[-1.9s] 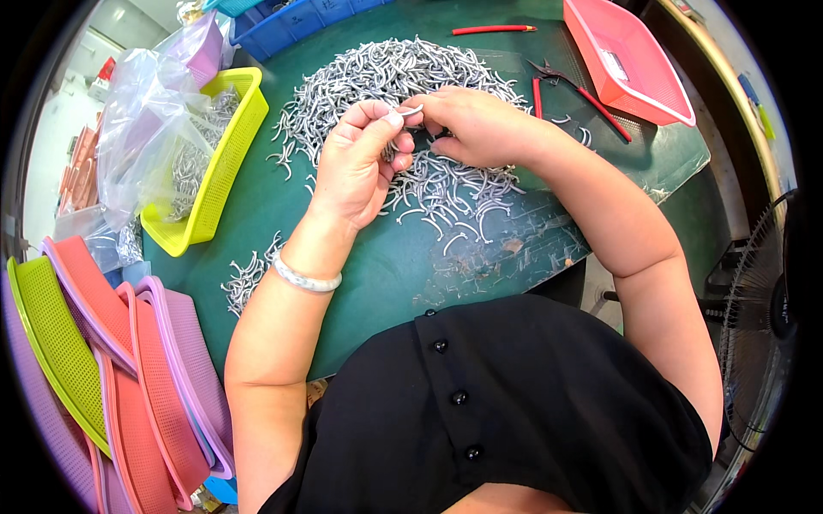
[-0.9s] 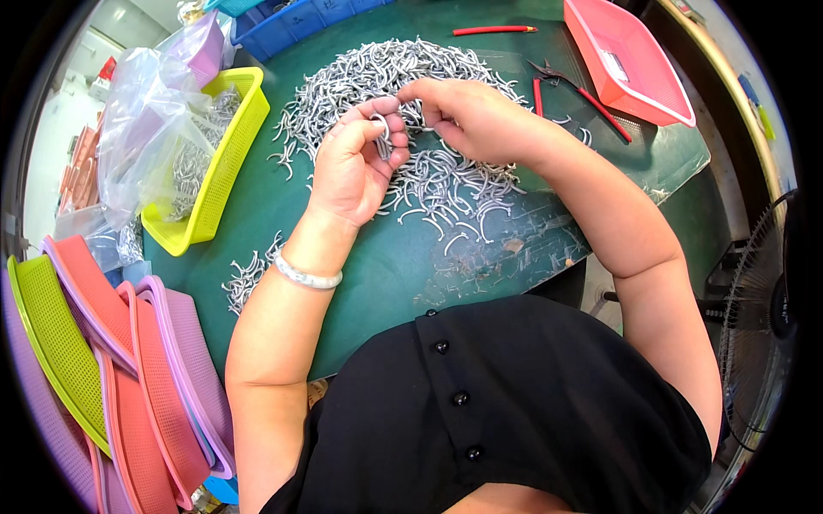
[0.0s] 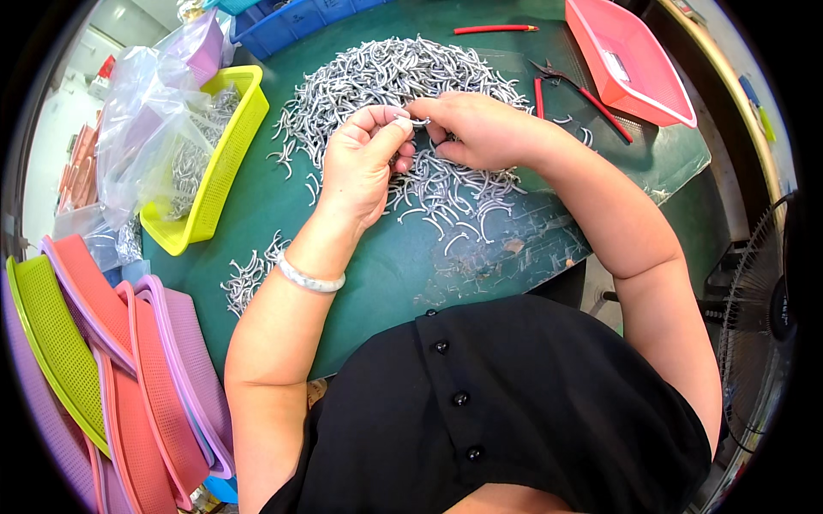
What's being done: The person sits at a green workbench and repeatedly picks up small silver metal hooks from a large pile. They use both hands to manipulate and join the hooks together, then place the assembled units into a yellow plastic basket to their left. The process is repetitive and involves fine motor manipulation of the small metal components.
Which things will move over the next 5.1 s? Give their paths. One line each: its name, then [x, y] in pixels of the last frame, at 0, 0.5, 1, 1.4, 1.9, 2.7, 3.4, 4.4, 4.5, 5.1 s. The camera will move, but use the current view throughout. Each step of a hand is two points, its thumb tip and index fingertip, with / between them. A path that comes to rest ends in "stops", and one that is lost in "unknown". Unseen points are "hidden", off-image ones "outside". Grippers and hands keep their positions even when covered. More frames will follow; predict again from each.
left hand: [405, 120]/[406, 117] [405, 120]/[405, 117] [390, 122]/[395, 117] [424, 135]/[422, 138] [416, 129]/[418, 132] [406, 126]/[406, 128] [421, 139]/[420, 139] [419, 133]/[421, 140] [418, 133]/[421, 140] [412, 133]/[413, 130]
right hand: [444, 145]/[414, 119] [446, 144]/[421, 125] [439, 129]/[408, 104] [427, 111]/[407, 85] [442, 139]/[412, 116] [449, 147]/[412, 117] [436, 125]/[405, 90] [458, 143]/[434, 137] [458, 143]/[434, 137] [449, 132]/[419, 114]

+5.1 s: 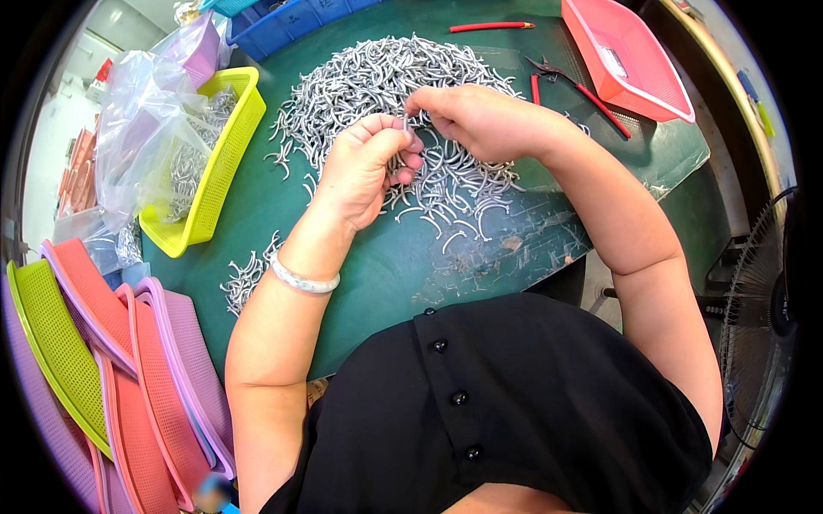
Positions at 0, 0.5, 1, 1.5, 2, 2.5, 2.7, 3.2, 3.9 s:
bunch of silver metal hooks: [395, 164] [396, 167] [397, 169] [394, 163] hidden hidden hidden [379, 146] [394, 168]
left hand: [408, 132]/[410, 129] [427, 141]/[424, 142] [418, 133]/[418, 136] [406, 133]/[410, 129] [420, 143]/[416, 129] [416, 129]/[415, 123] [411, 125]/[411, 120] [379, 115]/[381, 115] [412, 128]/[408, 136]
right hand: [446, 130]/[415, 113] [432, 127]/[396, 100] [444, 140]/[413, 119] [444, 128]/[413, 114] [441, 127]/[408, 104] [434, 115]/[402, 95] [441, 118]/[405, 101] [438, 146]/[404, 121] [433, 131]/[391, 93]

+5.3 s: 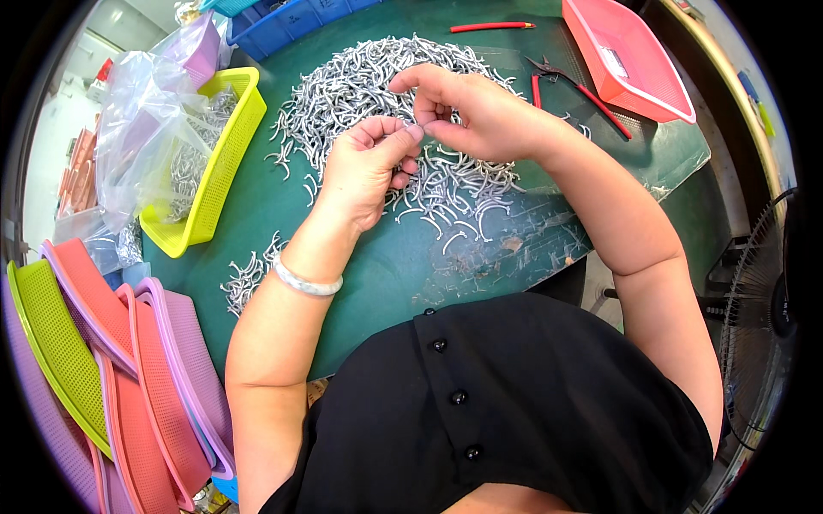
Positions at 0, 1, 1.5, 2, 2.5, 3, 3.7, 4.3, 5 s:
bunch of silver metal hooks: [397, 168] [313, 221] [276, 247] [266, 285] [176, 240] [96, 187] hidden hidden hidden
left hand: [413, 131]/[412, 133] [408, 128]/[411, 125] [284, 209]/[290, 208] [224, 267]/[264, 248] unknown
right hand: [436, 125]/[395, 87] [444, 115]/[397, 78] [438, 116]/[394, 82] [435, 115]/[394, 84] [440, 118]/[396, 88] [441, 118]/[401, 90] [418, 103]/[396, 48] [417, 118]/[390, 74] [431, 151]/[388, 130]

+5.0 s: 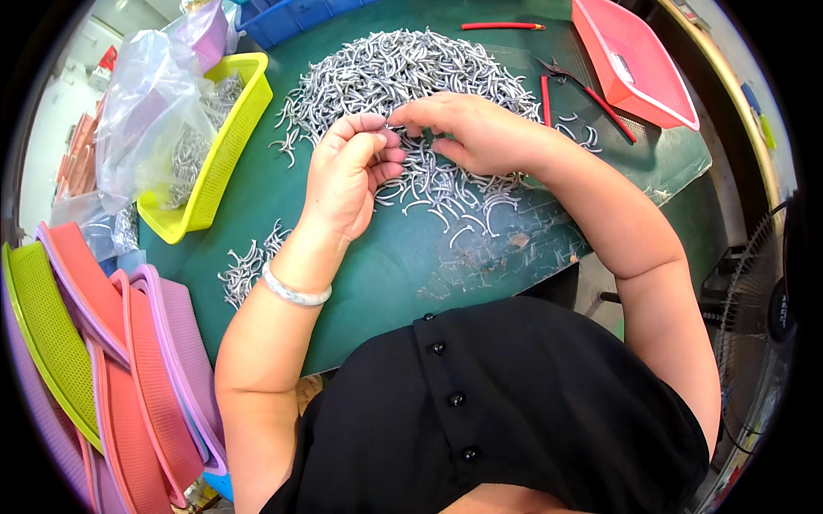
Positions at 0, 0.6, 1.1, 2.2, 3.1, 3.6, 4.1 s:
left hand: [379, 132]/[381, 123] [414, 144]/[411, 153] [401, 136]/[405, 144] [395, 131]/[404, 128] [391, 134]/[401, 129] [423, 142]/[417, 139] [422, 143]/[420, 142]
right hand: [440, 144]/[398, 121] [431, 142]/[386, 101] [442, 152]/[404, 127] [454, 141]/[423, 112] [445, 128]/[414, 98] [425, 133]/[398, 91] [424, 124]/[402, 86]

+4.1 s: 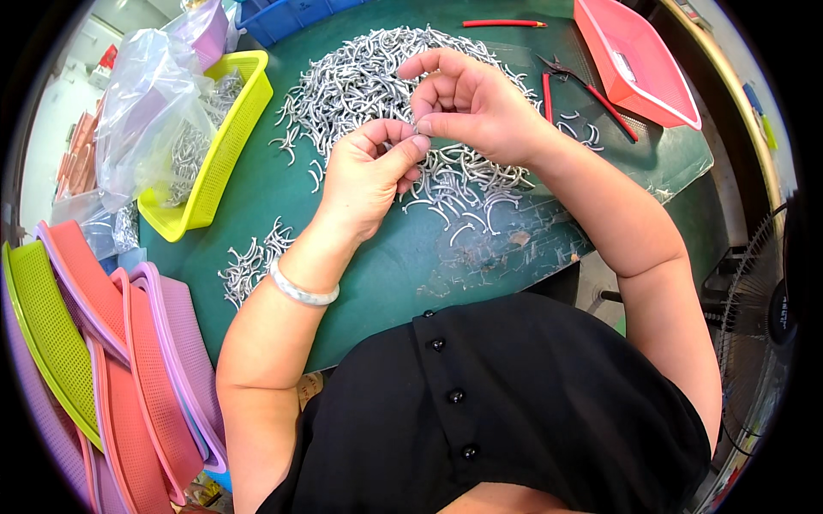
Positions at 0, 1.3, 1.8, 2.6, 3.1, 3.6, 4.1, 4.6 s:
bunch of silver metal hooks: hidden hidden hidden [391, 163] [390, 173] [402, 186] [403, 180] [394, 169]
left hand: [422, 140]/[421, 139] [426, 146]/[417, 132] [421, 139]/[420, 130] [396, 134]/[401, 128] [402, 138]/[407, 131] [426, 144]/[428, 147] [423, 138]/[424, 147] [406, 136]/[401, 138]
right hand: [425, 121]/[403, 83] [432, 131]/[405, 95] [421, 126]/[400, 91] [450, 148]/[423, 138] [453, 133]/[415, 112] [426, 125]/[398, 75] [421, 124]/[397, 72] [459, 153]/[424, 128]

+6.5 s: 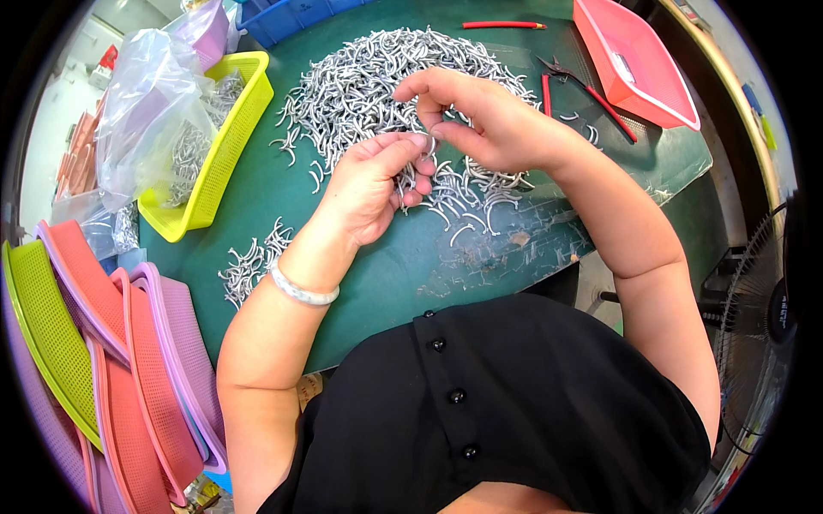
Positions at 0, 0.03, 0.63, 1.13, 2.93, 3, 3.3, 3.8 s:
bunch of silver metal hooks: [405, 181] [406, 181] [276, 250] hidden [394, 180] [393, 180] [393, 180] [389, 172]
left hand: [419, 140]/[430, 147] [422, 141]/[432, 148] [289, 212]/[288, 211] [367, 169]/[375, 179] [416, 140]/[417, 145] [414, 139]/[416, 145] [413, 140]/[418, 147] [400, 139]/[406, 140]
right hand: [443, 128]/[404, 97] [442, 131]/[402, 99] [450, 153]/[413, 141] [443, 143]/[404, 115] [434, 121]/[405, 87] [436, 125]/[403, 94] [439, 159]/[405, 137] [437, 145]/[403, 121]

